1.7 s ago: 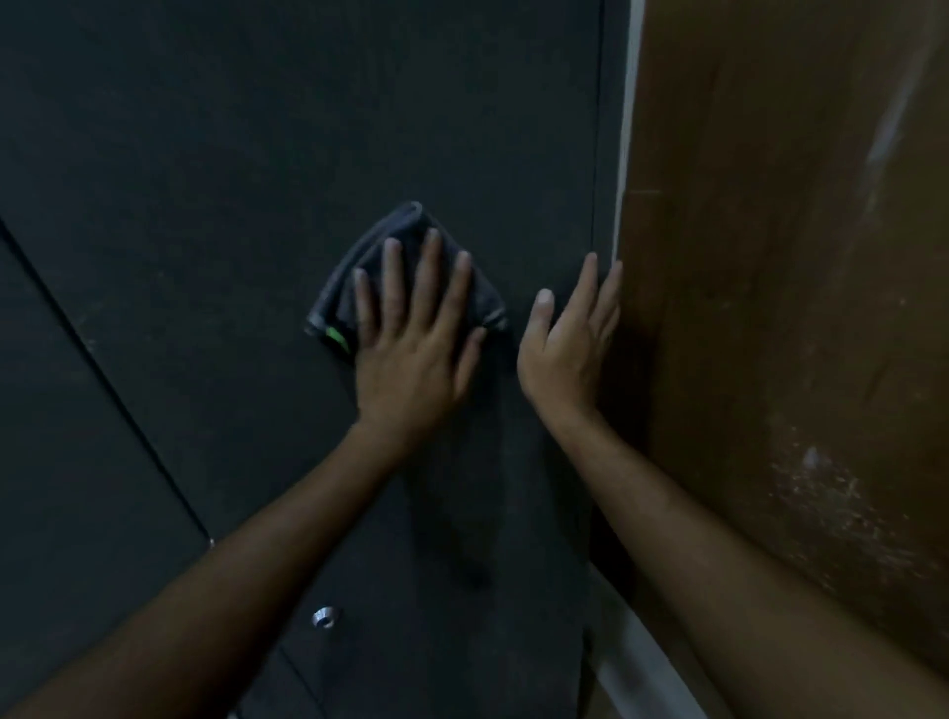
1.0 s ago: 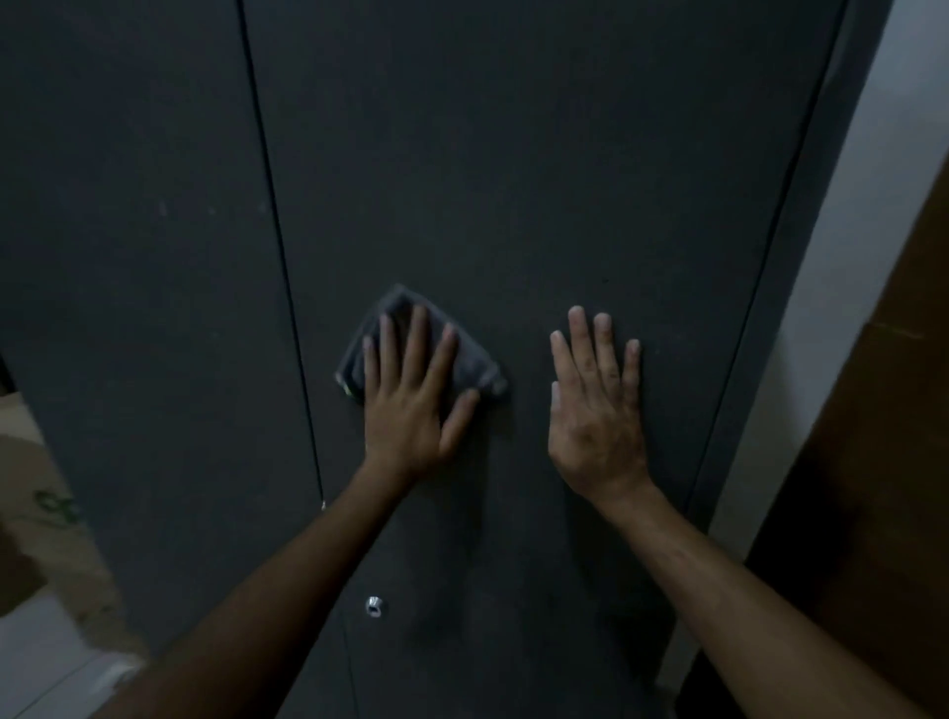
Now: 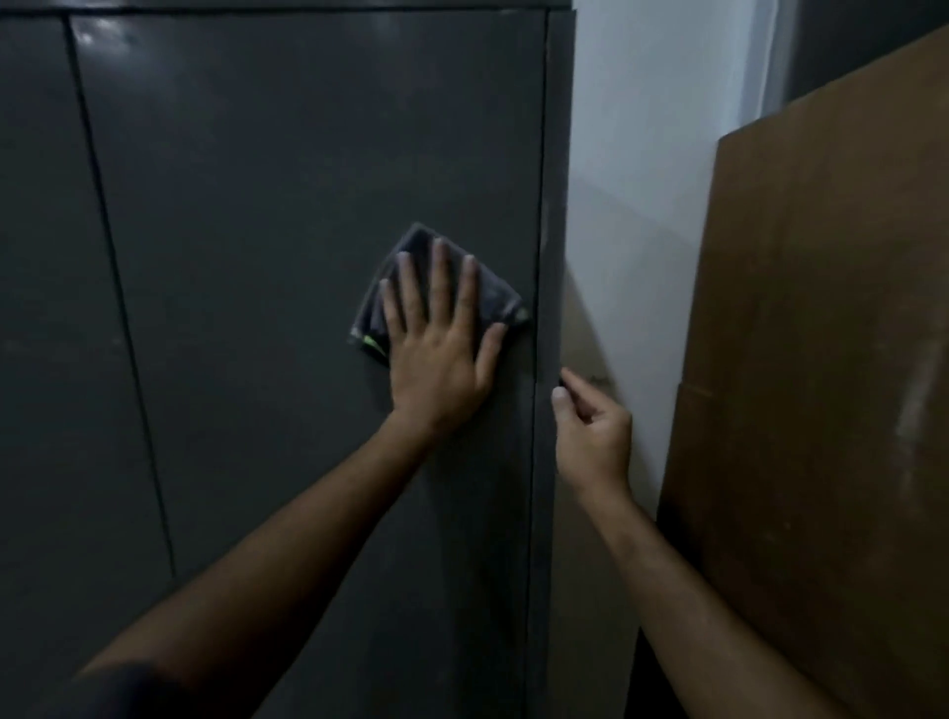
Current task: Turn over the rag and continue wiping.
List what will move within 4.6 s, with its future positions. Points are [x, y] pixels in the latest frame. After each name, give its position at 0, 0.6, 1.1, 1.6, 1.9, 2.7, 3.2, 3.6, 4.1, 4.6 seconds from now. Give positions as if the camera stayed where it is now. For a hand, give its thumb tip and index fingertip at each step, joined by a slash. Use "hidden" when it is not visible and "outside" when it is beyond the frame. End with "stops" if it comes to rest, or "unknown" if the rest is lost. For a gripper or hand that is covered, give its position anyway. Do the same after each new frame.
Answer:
folded gray rag: [434, 299] [527, 259] [517, 121] [520, 16] [502, 217] [335, 55] [213, 73] [134, 150] [118, 189] [392, 73]
left hand: [498, 318]/[460, 252] [582, 299]/[577, 231] [570, 153]/[555, 76] [572, 60]/outside [530, 272]/[549, 205] [404, 86]/outside [284, 78]/[215, 7] [204, 174]/[148, 104] [185, 223]/[139, 145] [432, 139]/[436, 52]
right hand: [563, 391]/[566, 369] [602, 357]/[574, 356] [593, 319]/[561, 324] [565, 305]/[549, 330] [560, 277]/[547, 281] [530, 255]/[567, 230] [494, 279]/[529, 222] [484, 292]/[498, 230] [469, 283]/[500, 227] [467, 285]/[500, 228]

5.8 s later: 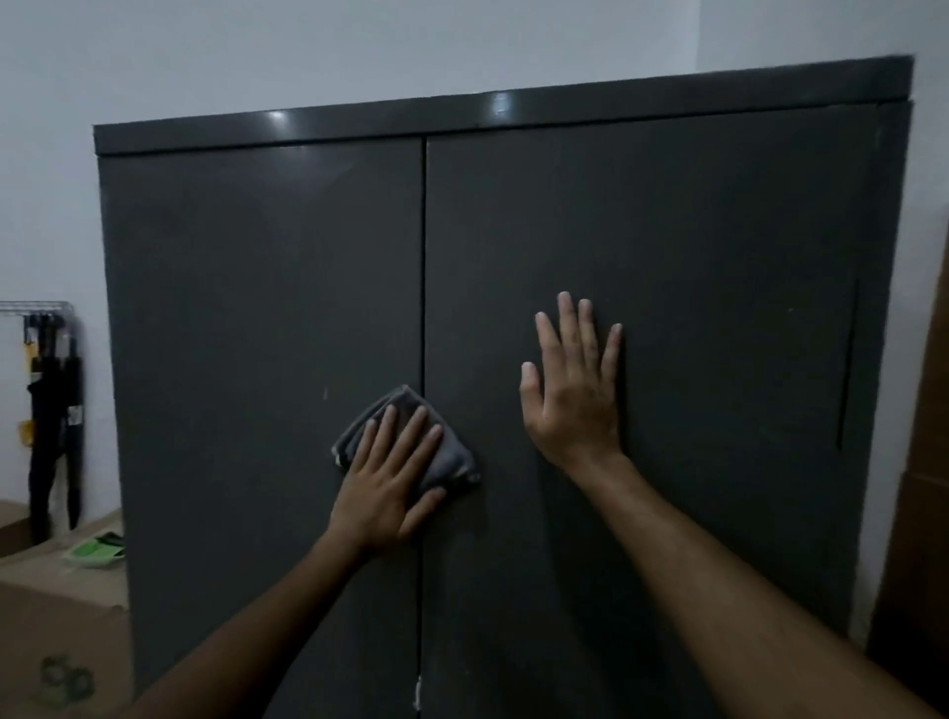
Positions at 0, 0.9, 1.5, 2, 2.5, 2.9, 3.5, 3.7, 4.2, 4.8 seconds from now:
folded gray rag: [405, 445] [250, 412] [151, 443] [234, 509] [380, 662] [397, 706] [312, 705] [213, 707] [149, 698] [199, 708]
left hand: [442, 482]/[434, 419] [293, 400]/[239, 379] [179, 421]/[132, 428] [272, 511]/[235, 479] [406, 644]/[358, 657] [409, 676]/[372, 698] [328, 677]/[302, 698] [219, 691]/[204, 714] [169, 685]/[155, 693] [203, 697]/[186, 710]
right hand: [532, 363]/[549, 313] [504, 380]/[521, 329] [504, 379]/[520, 329] [506, 380]/[522, 330] [504, 379]/[521, 331] [502, 381]/[520, 331] [333, 458]/[319, 426] [314, 490]/[296, 460] [298, 498]/[289, 471] [295, 499]/[286, 472]

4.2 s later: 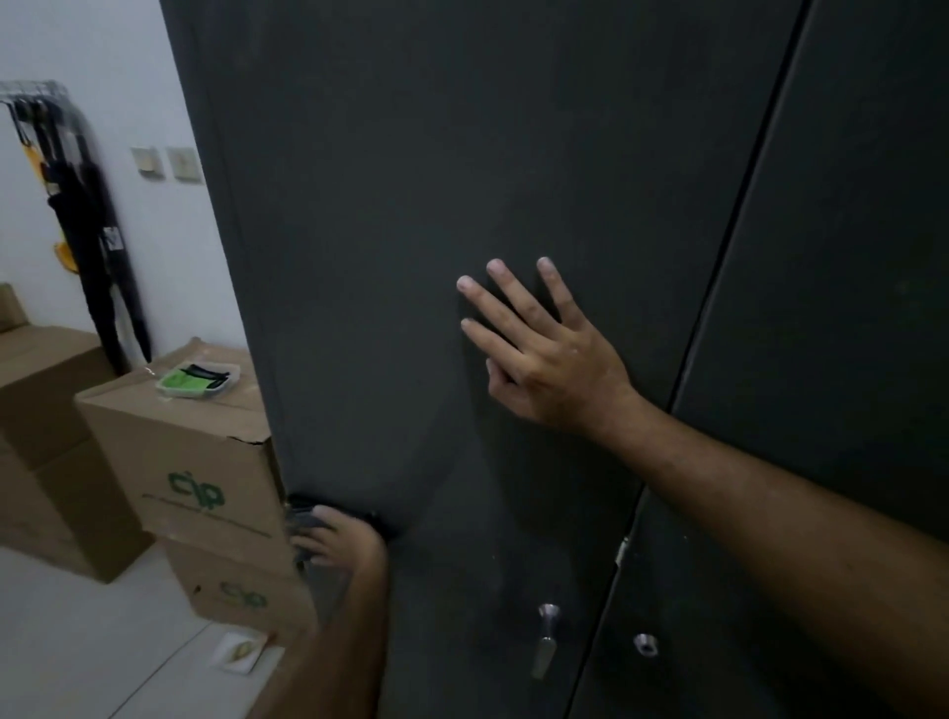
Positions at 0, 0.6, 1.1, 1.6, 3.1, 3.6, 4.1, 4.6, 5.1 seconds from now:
folded gray rag: [314, 531] [365, 540] [273, 396] [273, 461] hidden hidden [273, 479] [219, 79] outside
left hand: [333, 521]/[316, 525] [370, 533]/[350, 540] [282, 387]/[248, 392] [273, 463]/[264, 465] unknown
right hand: [498, 348]/[478, 311] [495, 349]/[476, 312] [495, 347]/[477, 312] [493, 348]/[477, 312] [495, 347]/[477, 315] [491, 349]/[476, 313] [492, 351]/[476, 312] [490, 357]/[473, 317] [608, 127]/[618, 57]

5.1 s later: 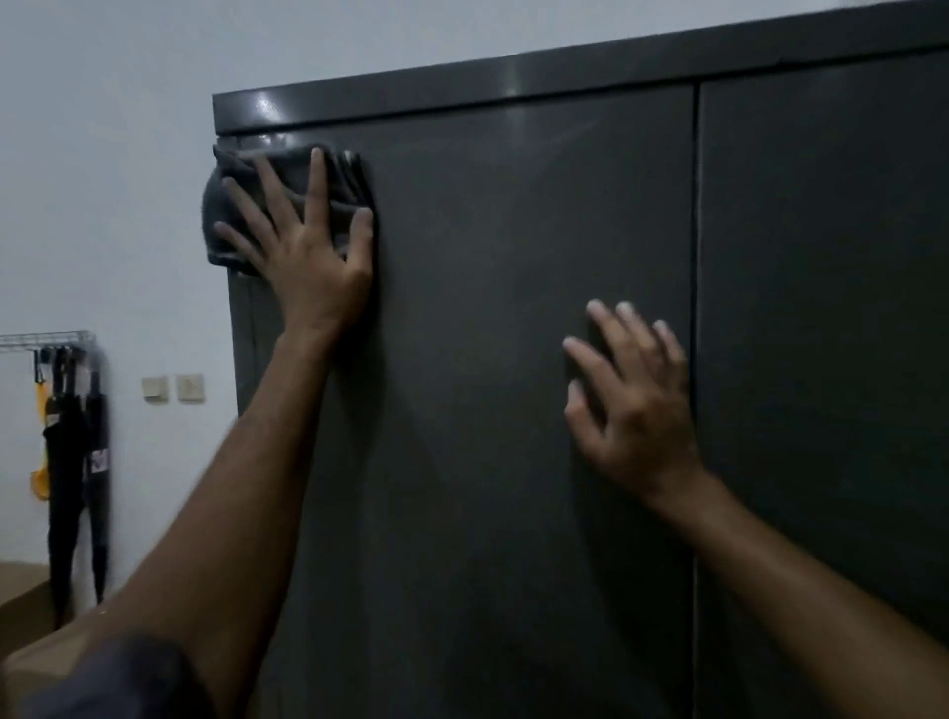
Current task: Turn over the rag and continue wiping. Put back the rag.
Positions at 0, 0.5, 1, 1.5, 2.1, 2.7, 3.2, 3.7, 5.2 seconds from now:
folded gray rag: [288, 208] [378, 195] [372, 222] [321, 264] [272, 112] [391, 341] [243, 573] [143, 675] [153, 591]
left hand: [365, 212]/[316, 153] [444, 247]/[435, 178] [426, 280]/[425, 214] [372, 314]/[362, 249] [355, 125]/[313, 64] [374, 319]/[399, 319] [243, 550]/[264, 518] [133, 612]/[162, 602] [136, 585]/[118, 586]
right hand: [577, 383]/[574, 338] [653, 271]/[656, 227] [634, 268]/[652, 223] [628, 272]/[651, 222] [629, 275]/[649, 224] [412, 365]/[423, 310] [284, 502]/[281, 517] [176, 631]/[190, 581] [170, 583]/[186, 571]

